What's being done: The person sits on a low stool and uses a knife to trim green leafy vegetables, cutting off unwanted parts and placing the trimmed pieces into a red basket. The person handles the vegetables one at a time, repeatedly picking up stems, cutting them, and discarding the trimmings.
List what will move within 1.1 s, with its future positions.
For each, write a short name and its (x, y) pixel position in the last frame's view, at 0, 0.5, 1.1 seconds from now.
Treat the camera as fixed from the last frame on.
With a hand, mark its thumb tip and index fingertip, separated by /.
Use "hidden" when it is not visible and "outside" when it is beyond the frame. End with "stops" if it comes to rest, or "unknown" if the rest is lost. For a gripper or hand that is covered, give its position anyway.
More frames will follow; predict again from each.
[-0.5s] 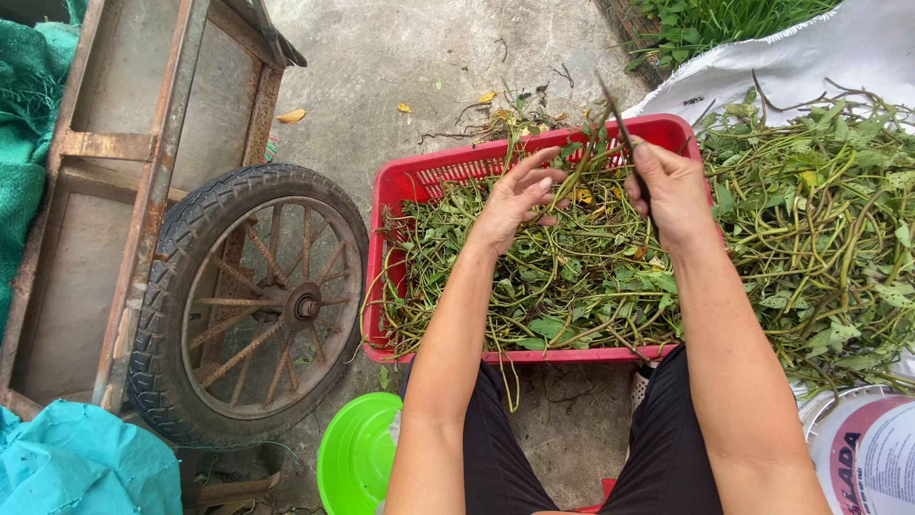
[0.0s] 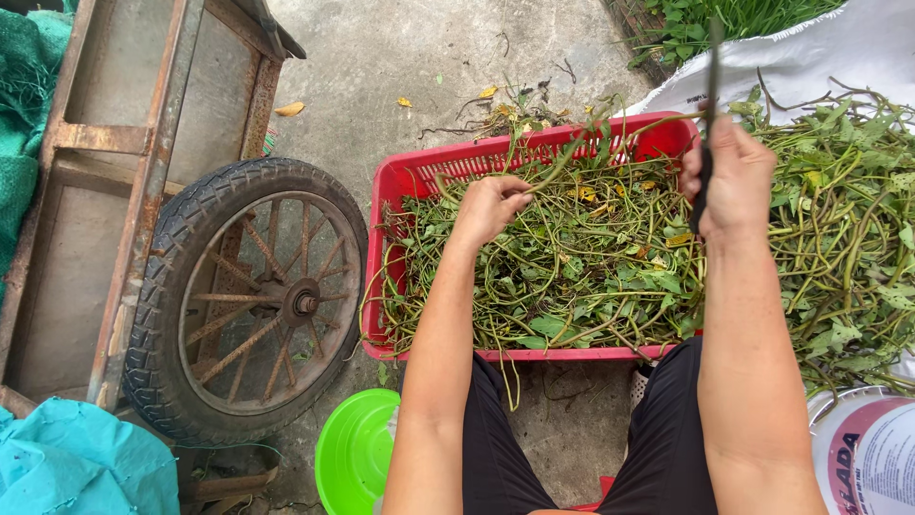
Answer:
knife with black handle: (709, 126) (604, 152) (638, 134)
green leafy vine stem: (579, 143) (569, 162) (575, 163)
left hand: (531, 200)/(531, 195) (545, 192)/(541, 184) (548, 188)/(545, 182)
right hand: (722, 118)/(696, 119) (620, 173)/(652, 113) (642, 152)/(649, 121)

